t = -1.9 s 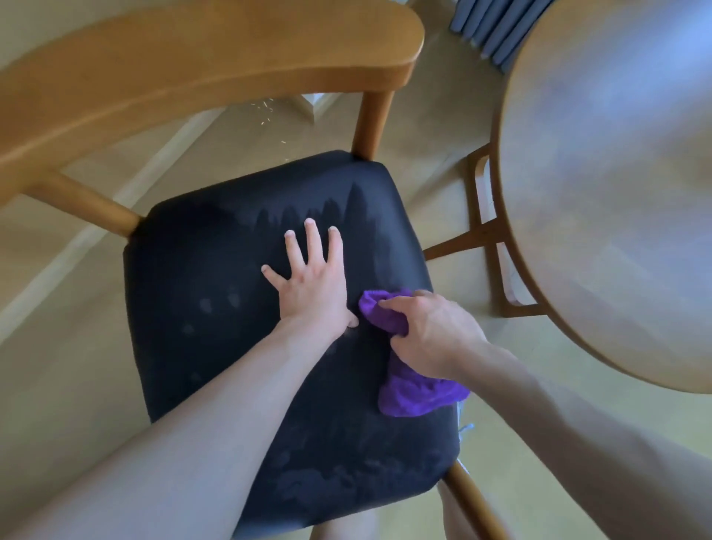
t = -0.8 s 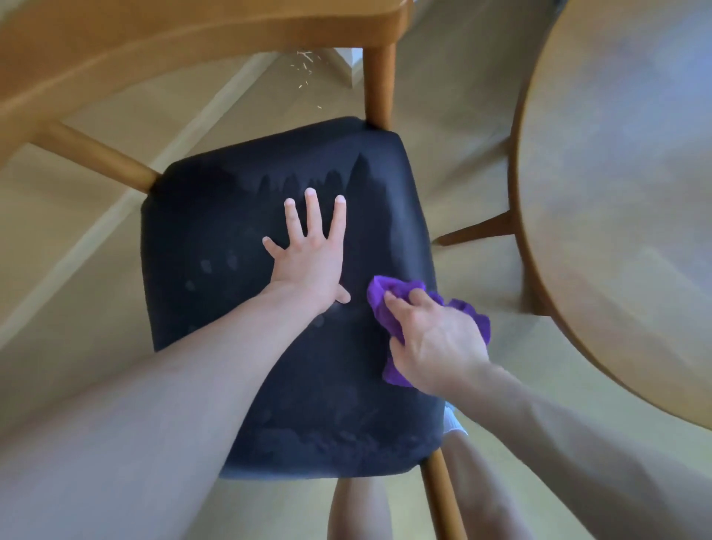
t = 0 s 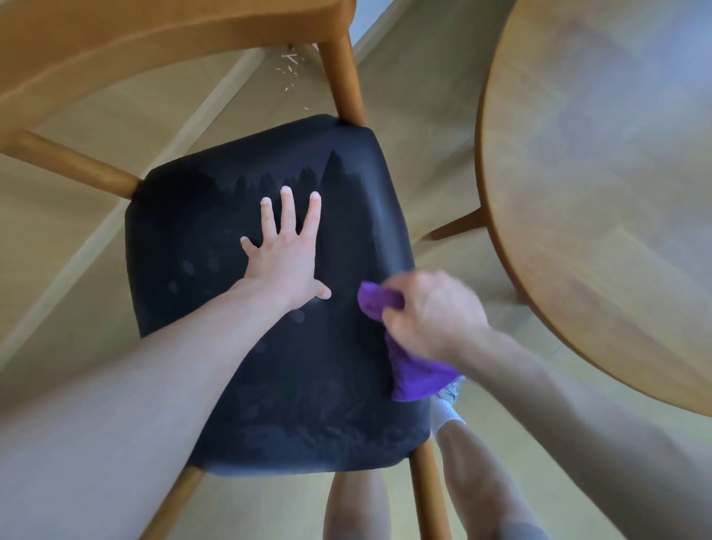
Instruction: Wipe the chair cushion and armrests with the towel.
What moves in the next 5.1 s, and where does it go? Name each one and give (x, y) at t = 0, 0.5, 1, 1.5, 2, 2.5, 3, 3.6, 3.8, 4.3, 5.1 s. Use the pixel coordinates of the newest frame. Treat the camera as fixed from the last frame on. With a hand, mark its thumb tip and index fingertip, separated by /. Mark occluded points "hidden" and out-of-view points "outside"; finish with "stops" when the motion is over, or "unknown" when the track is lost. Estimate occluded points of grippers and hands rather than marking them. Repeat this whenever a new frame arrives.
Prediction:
purple towel: (414, 347) (418, 353) (429, 345) (418, 331) (440, 372) (411, 318) (426, 278) (403, 224) (419, 235) (382, 211) (379, 152)
left hand: (327, 291)/(311, 192) (318, 301)/(327, 220) (354, 340)/(340, 245) (353, 340)/(341, 245) (357, 344)/(341, 246) (354, 339)/(341, 244) (360, 341)/(344, 246) (354, 273)/(318, 180) stops
right hand: (388, 303)/(385, 292) (393, 351)/(383, 314) (403, 354)/(400, 304) (406, 318)/(397, 275) (401, 279)/(395, 253) (389, 285)/(381, 276) (411, 298)/(400, 263) (381, 236)/(382, 192) (392, 179)/(385, 157) (371, 194)/(359, 180) (363, 162)/(364, 148)

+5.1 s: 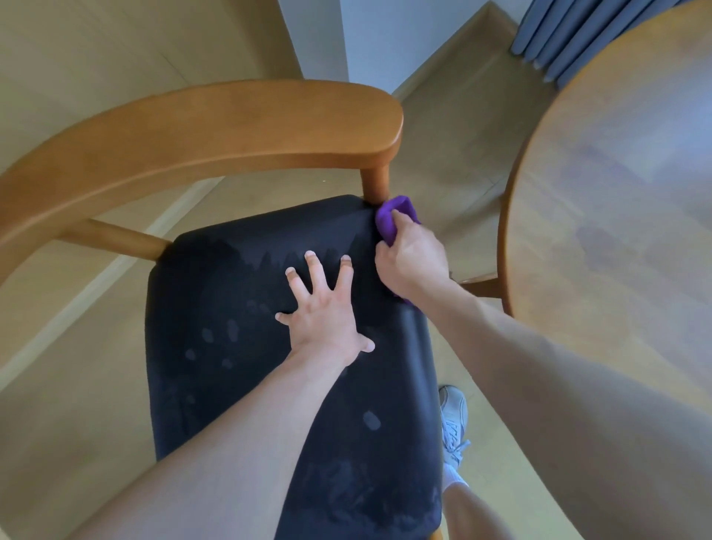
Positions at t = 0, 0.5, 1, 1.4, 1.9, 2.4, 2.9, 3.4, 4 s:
purple towel: (400, 234) (411, 268) (386, 238) (390, 260) (378, 262) (368, 285) (363, 284) (332, 313) (317, 313)
left hand: (372, 345)/(343, 255) (372, 347)/(344, 256) (293, 328)/(274, 232) (292, 336)/(272, 234) (294, 334)/(271, 234) (295, 331)/(270, 235) (266, 334)/(234, 260) (245, 348)/(213, 259) (235, 343)/(216, 260)
right hand: (386, 244)/(386, 229) (390, 238)/(390, 235) (362, 242)/(364, 218) (386, 258)/(372, 229) (337, 266)/(329, 245) (298, 301)/(293, 275) (294, 311)/(284, 279) (241, 342)/(242, 302) (233, 332)/(234, 317)

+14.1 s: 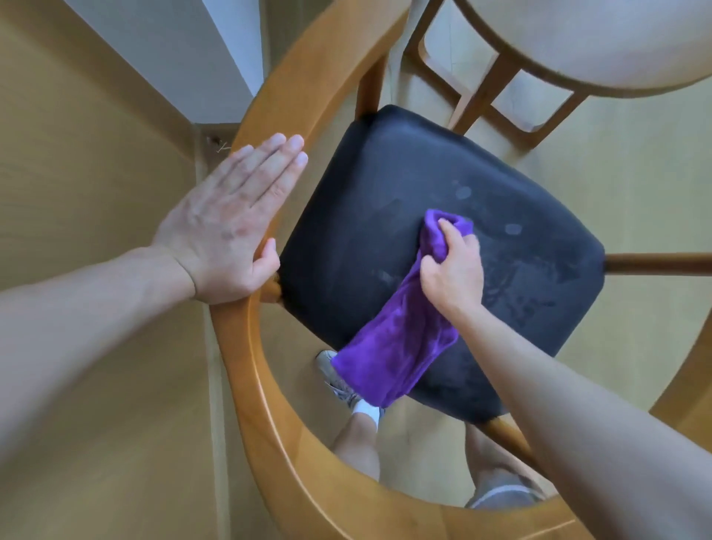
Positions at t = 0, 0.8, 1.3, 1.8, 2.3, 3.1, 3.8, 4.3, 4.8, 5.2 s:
purple towel: (406, 317) (413, 368) (407, 367) (417, 365) (464, 402) (491, 395) (546, 349) (526, 324) (534, 308) (546, 311)
left hand: (275, 235)/(295, 148) (332, 452)/(281, 368) (363, 524)/(348, 449) (361, 520)/(344, 454) (374, 523)/(332, 466) (588, 500)/(582, 500) (580, 503)/(554, 488) (631, 415)/(643, 426) (641, 408)/(638, 421) (643, 405)/(607, 401)
right hand: (431, 259)/(440, 223) (433, 352)/(401, 333) (397, 366)/(384, 351) (368, 346)/(327, 319) (440, 391)/(403, 383) (477, 414)/(468, 410) (527, 393)/(508, 401) (478, 343)/(442, 346) (475, 323)/(421, 330) (486, 332)/(461, 350)

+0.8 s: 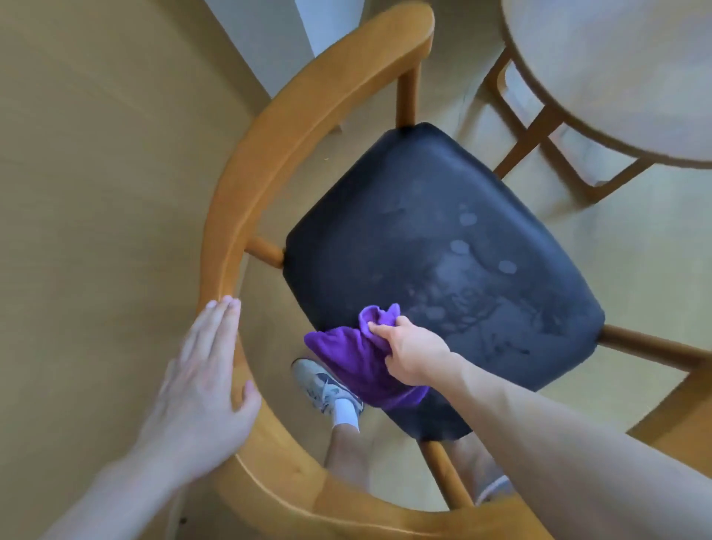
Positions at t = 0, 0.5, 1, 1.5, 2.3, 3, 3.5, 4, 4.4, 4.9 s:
purple towel: (369, 359) (364, 355) (375, 358) (407, 408) (435, 411) (508, 390) (492, 357) (507, 346) (515, 351) (523, 356)
left hand: (251, 380)/(231, 296) (249, 440)/(267, 385) (249, 436)/(262, 387) (258, 442)/(246, 389) (464, 521)/(461, 522) (456, 521)/(444, 503) (541, 464)/(555, 483) (550, 459)/(549, 474) (556, 458)/(528, 446) (554, 461)/(533, 455)
right hand: (391, 350)/(372, 326) (354, 351)/(350, 335) (336, 325)/(312, 291) (388, 389)/(360, 371) (414, 422)/(410, 417) (473, 423)/(456, 427) (434, 356)/(403, 349) (440, 338)/(389, 329) (447, 349)/(420, 360) (457, 359)/(437, 378)

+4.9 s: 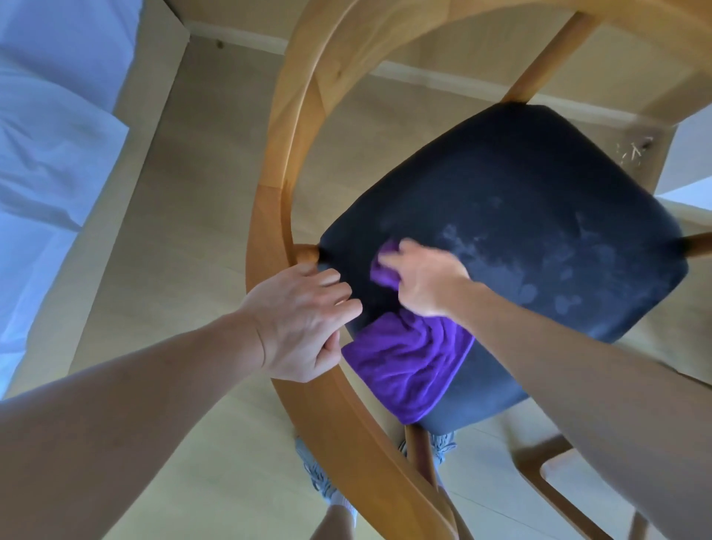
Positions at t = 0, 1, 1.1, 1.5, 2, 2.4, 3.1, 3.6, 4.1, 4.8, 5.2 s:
purple towel: (407, 343) (430, 354) (459, 325) (443, 381) (454, 369) (436, 383) (466, 383) (474, 375) (481, 368) (445, 452) (495, 403)
left hand: (340, 333)/(337, 321) (336, 332)/(337, 319) (334, 331)/(344, 310) (331, 330)/(345, 306) (333, 326)/(342, 309) (343, 339)/(335, 334) (433, 462)/(416, 453) (431, 458)/(413, 458) (434, 466)/(417, 464) (425, 459)/(415, 453) (423, 461)/(415, 453)
right hand: (407, 277)/(384, 258) (476, 304)/(442, 278) (487, 264)/(477, 220) (456, 329)/(424, 304) (466, 314)/(442, 277) (415, 354)/(395, 324) (450, 353)/(444, 311) (465, 336)/(449, 297) (498, 328)/(497, 274) (458, 455)/(432, 402) (512, 387)/(536, 343)

